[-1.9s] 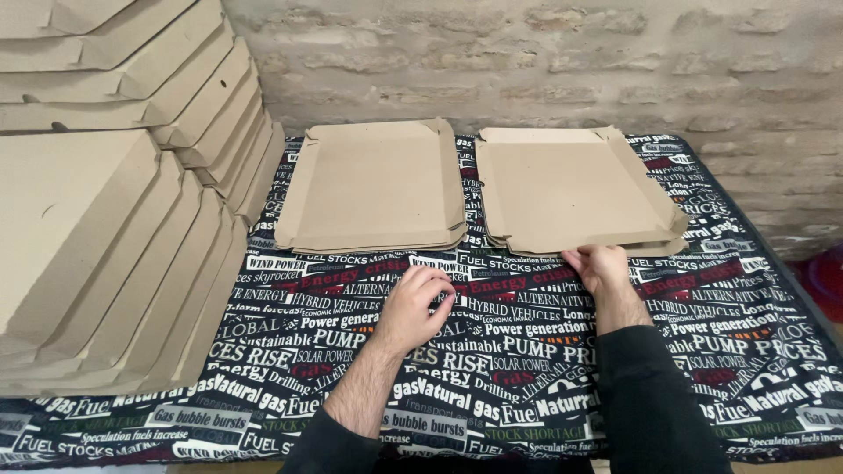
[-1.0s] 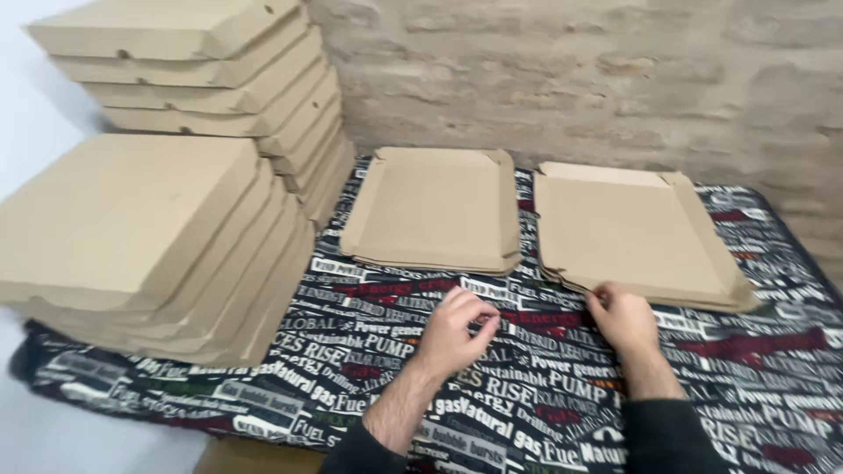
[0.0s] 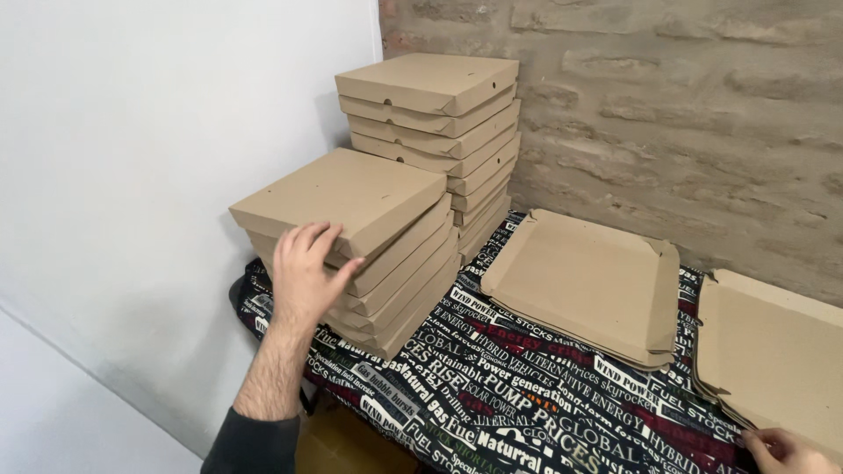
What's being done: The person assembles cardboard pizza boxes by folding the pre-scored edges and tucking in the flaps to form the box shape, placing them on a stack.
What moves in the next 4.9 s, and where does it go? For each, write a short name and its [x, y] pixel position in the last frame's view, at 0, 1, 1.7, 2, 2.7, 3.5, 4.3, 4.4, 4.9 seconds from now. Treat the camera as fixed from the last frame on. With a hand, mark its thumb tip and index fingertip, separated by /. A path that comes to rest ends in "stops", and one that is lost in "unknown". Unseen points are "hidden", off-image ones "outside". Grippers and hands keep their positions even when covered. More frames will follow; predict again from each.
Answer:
cardboard pizza box lid: [340, 195] [336, 196] [588, 308] [613, 348] [600, 345] [603, 347] [634, 320] [670, 312] outside
left hand: [364, 262]/[340, 225] [324, 235]/[331, 232] [645, 418]/[627, 426] [664, 437]/[663, 447] [550, 418]/[550, 355] [515, 343]/[496, 315] [512, 310]/[499, 289] [518, 299]/[523, 285] outside/[636, 414]
right hand: [740, 429]/[747, 443] [736, 430]/[744, 444] [743, 431]/[747, 440] [763, 418]/[743, 433] [702, 412]/[709, 373] [691, 404]/[697, 423] [759, 389]/[756, 386] [802, 381]/[793, 363] outside

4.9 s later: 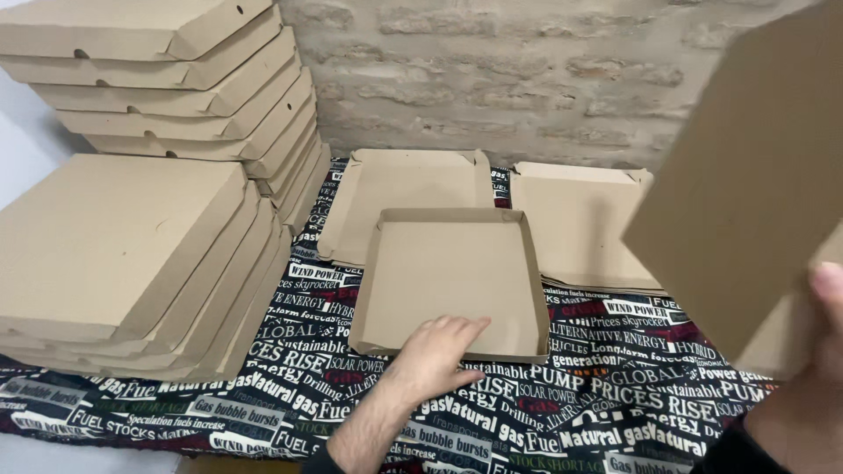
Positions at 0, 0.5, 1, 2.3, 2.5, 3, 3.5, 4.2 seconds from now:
cardboard pizza box lid: [757, 184] [688, 295] stops
cardboard pizza box base: [450, 283] [447, 279] [457, 271] [518, 213] [512, 207] [482, 210] [476, 256] [519, 222]
left hand: [483, 380]/[487, 320] [466, 364]/[474, 356] [455, 348]/[460, 345] [472, 329]/[442, 308] [438, 296]/[401, 272] [416, 285]/[401, 272] [387, 288]/[381, 276] [486, 348]/[470, 323]
right hand: [816, 270]/[786, 249] [569, 290]/[591, 283] [537, 278]/[536, 278] [547, 280]/[559, 270] [536, 285]/[551, 267] [538, 291]/[546, 260] [582, 275]/[567, 282] [534, 284]/[547, 270]

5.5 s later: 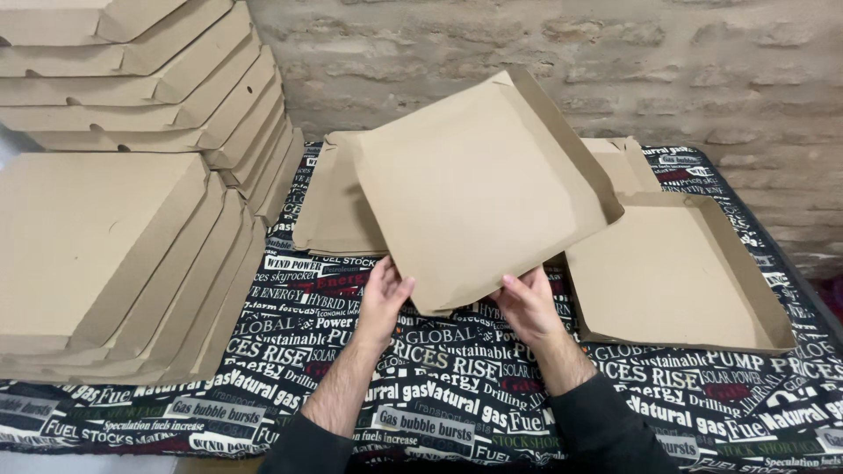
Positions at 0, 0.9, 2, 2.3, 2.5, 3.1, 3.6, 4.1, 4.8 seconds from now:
cardboard pizza box base: [482, 191] [483, 221] [490, 193] [498, 190] [504, 198] [451, 220] [450, 160] [389, 190] [390, 190]
left hand: [412, 282]/[392, 257] [293, 260]/[348, 254] [445, 312]/[445, 303] [436, 312]/[432, 310] [424, 308]/[425, 308] [425, 302]/[427, 310] [432, 304]/[410, 321] [413, 297]/[393, 322] [409, 293]/[391, 322]
right hand: [503, 272]/[516, 242] [583, 249]/[573, 249] [501, 264]/[510, 254] [512, 262]/[520, 251] [523, 267]/[529, 256] [505, 247]/[513, 242] [475, 187]/[485, 183] [404, 239]/[400, 239] [398, 238]/[387, 242]

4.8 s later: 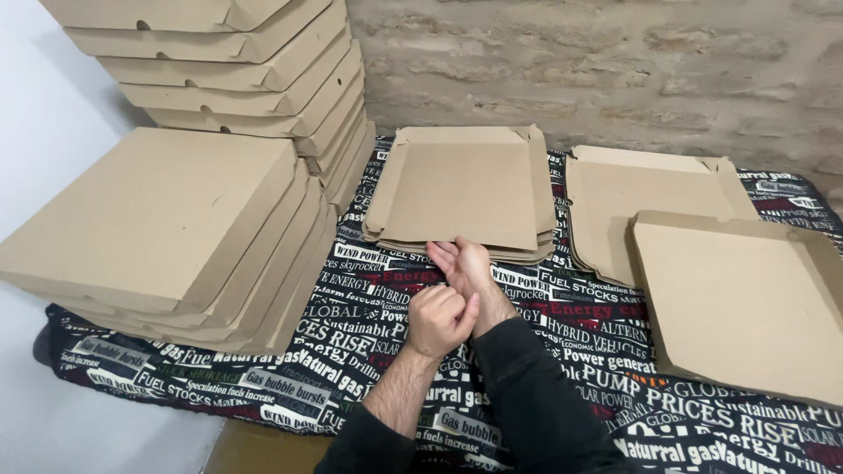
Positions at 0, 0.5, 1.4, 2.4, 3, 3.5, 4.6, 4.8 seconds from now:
cardboard pizza box lid: [751, 303] [751, 303] [736, 304] [683, 215] [592, 201] [587, 206] [564, 236] [550, 258]
left hand: [476, 295]/[454, 321] [479, 297]/[456, 323] [638, 346]/[621, 344] [583, 302]/[556, 261] [520, 298]/[483, 253] [517, 301]/[510, 294] [450, 274]/[445, 248] [442, 263]/[436, 249]
right hand: [459, 237]/[446, 240] [459, 241]/[459, 242] outside outside [606, 268]/[615, 258] [597, 268]/[605, 263] [707, 258]/[644, 246] [651, 273]/[643, 272]

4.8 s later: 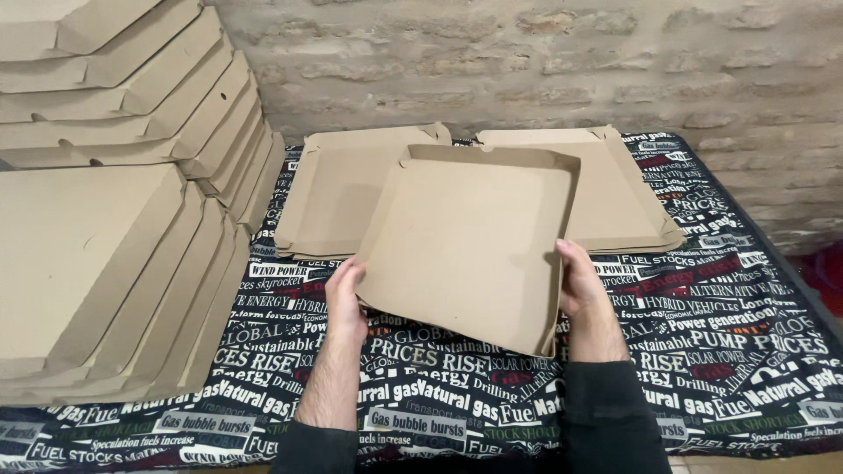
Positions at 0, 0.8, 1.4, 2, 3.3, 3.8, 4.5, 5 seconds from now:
cardboard pizza box lid: [468, 244] [489, 195] [479, 184] [485, 243] [491, 194] [497, 190] [472, 198] [490, 226]
left hand: [363, 266]/[357, 253] [444, 297]/[438, 294] [400, 269]/[383, 250] [384, 283]/[376, 259] [449, 306]/[444, 296] [416, 278]/[393, 264] [377, 276]/[369, 254] [309, 265]/[340, 262]
right hand: [556, 243]/[551, 243] [515, 244]/[517, 234] [508, 254]/[511, 238] [585, 232]/[557, 228] [515, 245]/[521, 239] [530, 247]/[534, 239] [618, 222]/[565, 213] [585, 220]/[569, 231]

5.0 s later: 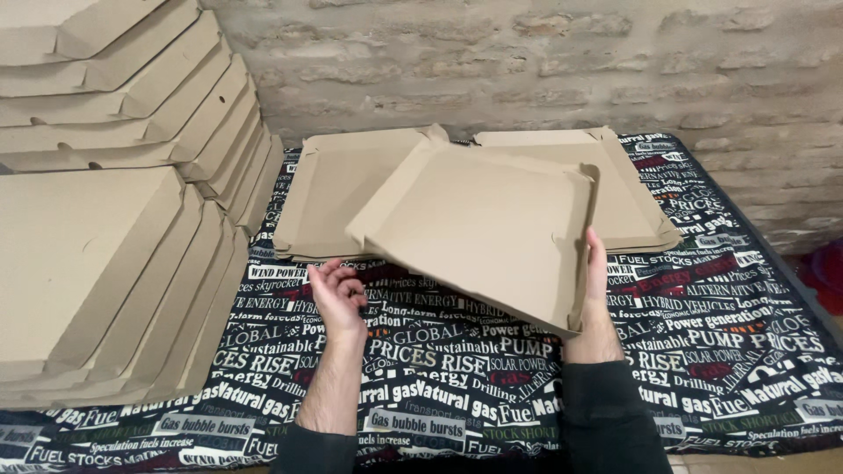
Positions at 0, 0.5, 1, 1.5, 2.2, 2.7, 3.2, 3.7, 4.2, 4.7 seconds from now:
cardboard pizza box lid: [487, 226] [483, 204] [518, 195] [598, 193] [573, 190] [567, 190] [565, 189] [553, 192] stops
left hand: [306, 266]/[338, 263] [448, 305]/[439, 306] [445, 301]/[438, 295] [444, 301]/[440, 292] [443, 304]/[440, 303] [444, 305]/[440, 304] [444, 305]/[442, 305] [444, 307]/[442, 305] [446, 307]/[445, 306] [201, 331]/[188, 333]
right hand: [581, 220]/[566, 231] [512, 249]/[515, 244] [559, 244]/[563, 237] [605, 242]/[612, 237] [587, 243]/[593, 241] [576, 243]/[584, 254] [523, 243]/[523, 216] [480, 279]/[493, 245] [498, 264]/[501, 248] [511, 267]/[513, 261]

